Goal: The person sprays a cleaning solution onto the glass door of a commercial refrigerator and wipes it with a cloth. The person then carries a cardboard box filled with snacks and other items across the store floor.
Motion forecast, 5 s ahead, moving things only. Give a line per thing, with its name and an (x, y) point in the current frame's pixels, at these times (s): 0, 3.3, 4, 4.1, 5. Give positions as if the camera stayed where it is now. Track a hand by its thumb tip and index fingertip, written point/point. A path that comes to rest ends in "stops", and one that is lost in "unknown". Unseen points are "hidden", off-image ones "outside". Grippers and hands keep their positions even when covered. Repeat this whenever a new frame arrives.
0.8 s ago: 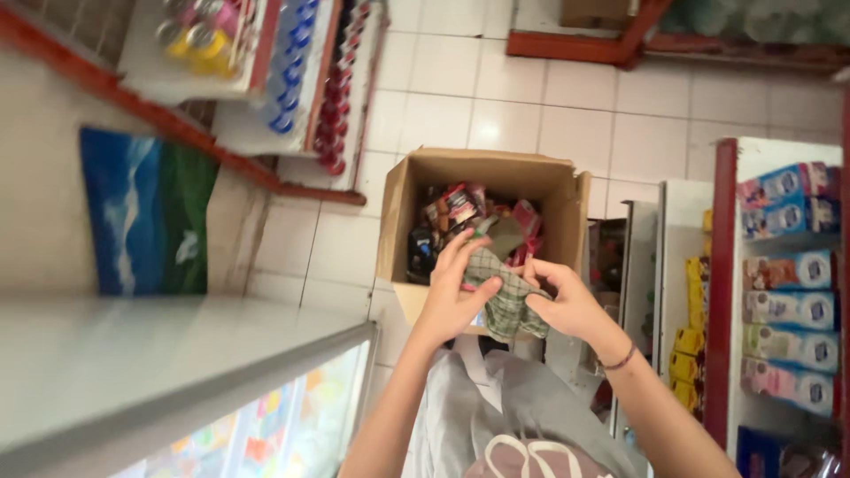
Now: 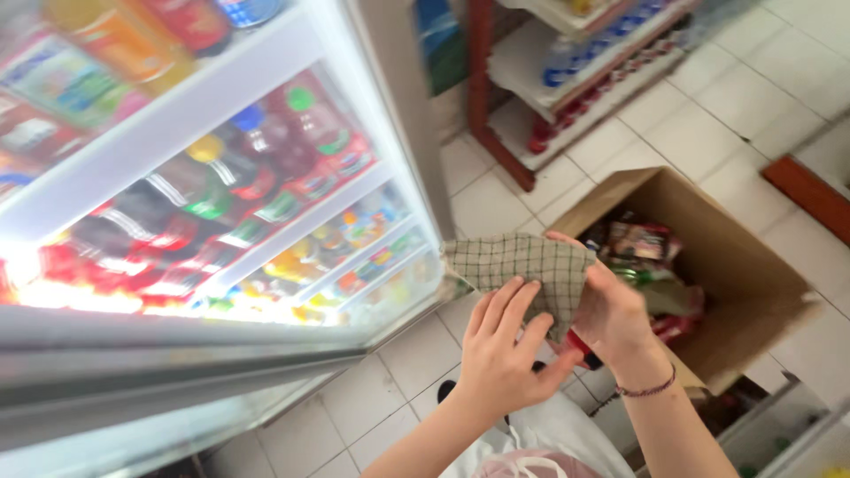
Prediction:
green checked cloth: (521, 276) outside outside outside (199, 236)
left hand: (562, 348)/(544, 318) outside outside outside (225, 222)/(229, 192)

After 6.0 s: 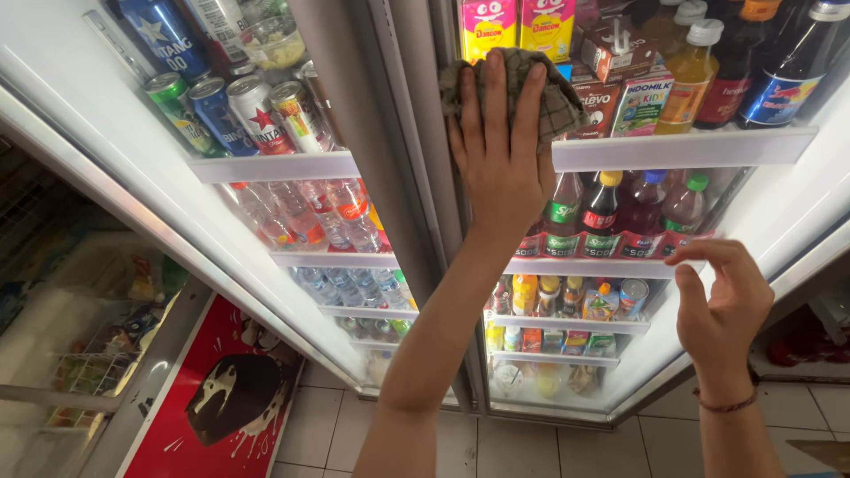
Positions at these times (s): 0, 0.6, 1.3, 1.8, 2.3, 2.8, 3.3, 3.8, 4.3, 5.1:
green checked cloth: (511, 104) (543, 170) (648, 147) (648, 321) (679, 341) (774, 222) (641, 323) (501, 319) (452, 230) (463, 300)
left hand: (530, 165)/(529, 127) (555, 210)/(563, 190) (640, 210)/(688, 189) (646, 320)/(689, 324) (672, 349)/(714, 348) (791, 257)/(839, 241) (642, 335)/(671, 328) (514, 326)/(535, 313) (469, 240)/(477, 223) (473, 312)/(477, 297)
right hand: (682, 265)/(679, 261) (713, 297)/(716, 286) (744, 311)/(741, 303) (767, 329)/(766, 319) (800, 347)/(797, 337) (775, 356)/(771, 347) (736, 389)/(732, 382) (612, 362)/(608, 355) (530, 333)/(527, 325) (541, 287)/(551, 274)

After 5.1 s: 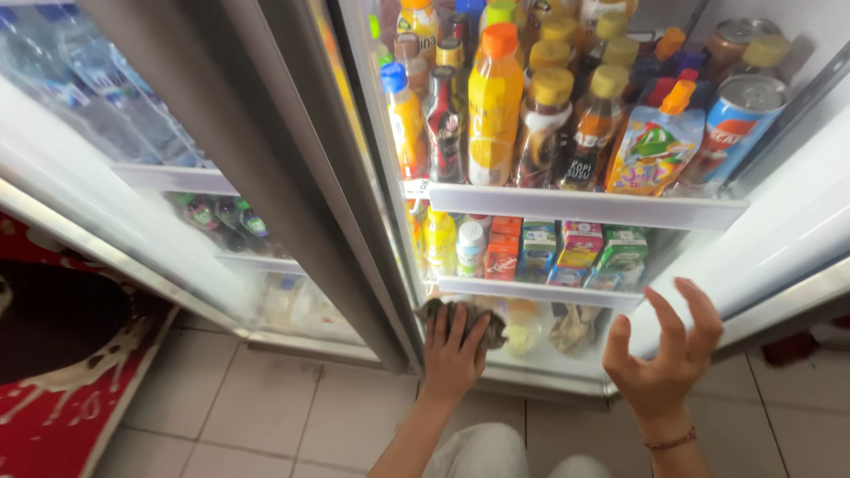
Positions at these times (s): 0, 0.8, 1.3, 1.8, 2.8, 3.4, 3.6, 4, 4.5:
green checked cloth: (461, 321) (554, 263) (706, 38) (795, 90) (670, 369) (613, 218) (528, 325) (459, 222) (398, 192)
left hand: (478, 339)/(485, 317) (578, 273)/(618, 251) (696, 142)/(778, 77) (745, 209)/(824, 158) (659, 381)/(701, 370) (603, 270)/(630, 243) (539, 330)/(566, 317) (458, 256)/(477, 239) (400, 228)/(412, 208)
right hand: (625, 314)/(651, 292) (617, 298)/(697, 267) (628, 318)/(708, 282) (725, 383)/(801, 348) (716, 438)/(762, 412) (623, 398)/(651, 369) (584, 382)/(605, 349) (501, 362)/(508, 325) (464, 352)/(466, 321)

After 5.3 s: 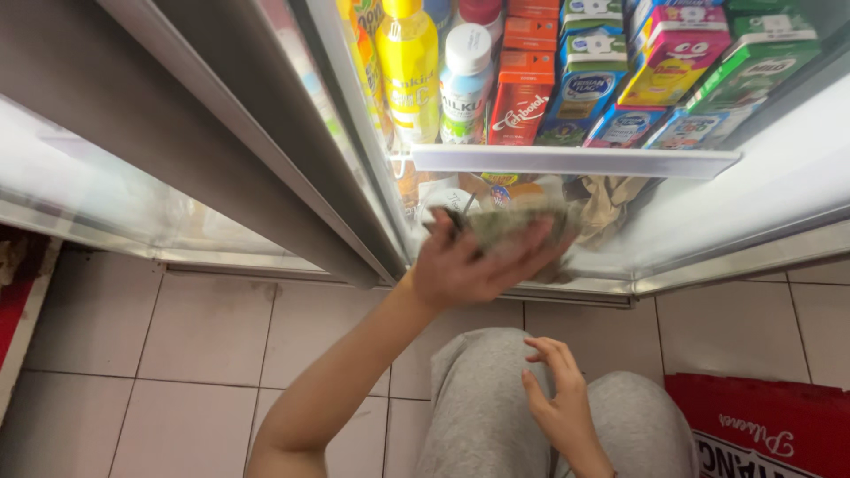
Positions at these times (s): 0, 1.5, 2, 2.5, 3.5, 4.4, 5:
green checked cloth: (511, 236) (694, 281) (632, 308) (685, 402) hidden hidden hidden
left hand: (521, 252)/(554, 243) (673, 302)/(713, 294) (615, 327)/(630, 311) (696, 411)/(689, 377) unknown
right hand: (526, 373)/(526, 340) (632, 394)/(626, 374) (652, 401)/(640, 378) (722, 447)/(727, 415) unknown

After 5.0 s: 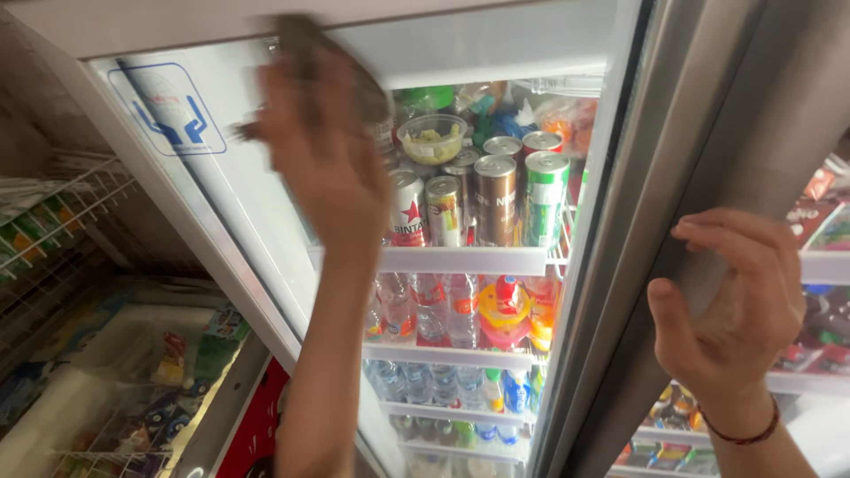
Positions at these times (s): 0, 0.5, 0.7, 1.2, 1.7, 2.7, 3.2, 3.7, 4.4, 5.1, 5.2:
green checked cloth: (323, 82) (606, 18) (334, 34) (264, 267) (318, 208) (397, 47) (478, 34) (462, 268) (415, 201) (322, 189) (315, 202)
left hand: (383, 126)/(374, 74) (583, 52)/outside (377, 72)/outside (289, 273)/(297, 247) (325, 216)/(338, 179) (408, 117)/(422, 75) (489, 108)/(514, 62) (485, 287)/(501, 264) (416, 223)/(432, 201) (338, 228)/(344, 208) (329, 234)/(328, 209)
right hand: (653, 265)/(691, 230) (648, 152)/(725, 52) (507, 157)/(545, 56) (338, 197)/(340, 129) (362, 206)/(371, 151) (476, 193)/(507, 146) (539, 209)/(566, 159) (519, 243)/(535, 196) (441, 243)/(452, 214) (377, 251)/(383, 227) (368, 247)/(377, 224)

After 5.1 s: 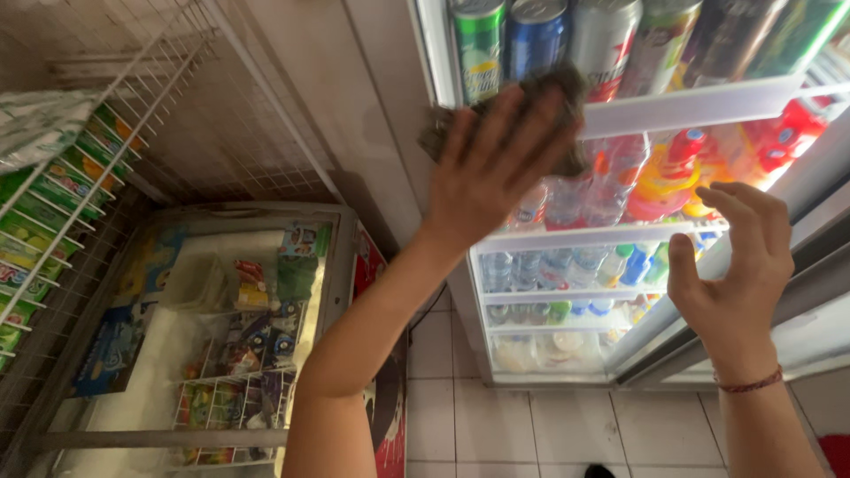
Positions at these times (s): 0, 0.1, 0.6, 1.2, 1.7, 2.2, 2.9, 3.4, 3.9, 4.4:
green checked cloth: (511, 126) (507, 147) (496, 214) (546, 281) (527, 284) (578, 263) (690, 242) (721, 105) (605, 144) (501, 91)
left hand: (535, 183)/(561, 156) (523, 192)/(544, 161) (510, 239)/(527, 231) (548, 291)/(576, 274) (534, 291)/(561, 273) (589, 272)/(610, 254) (700, 266)/(729, 246) (720, 154)/(773, 139) (601, 169)/(639, 141) (494, 111)/(530, 93)
right hand: (677, 230)/(703, 196) (665, 225)/(691, 193) (630, 272)/(640, 245) (630, 323)/(639, 296) (612, 308)/(618, 282) (617, 318)/(621, 292) (720, 327)/(728, 320) (739, 254)/(752, 247) (597, 231)/(647, 187) (566, 203)/(600, 161)

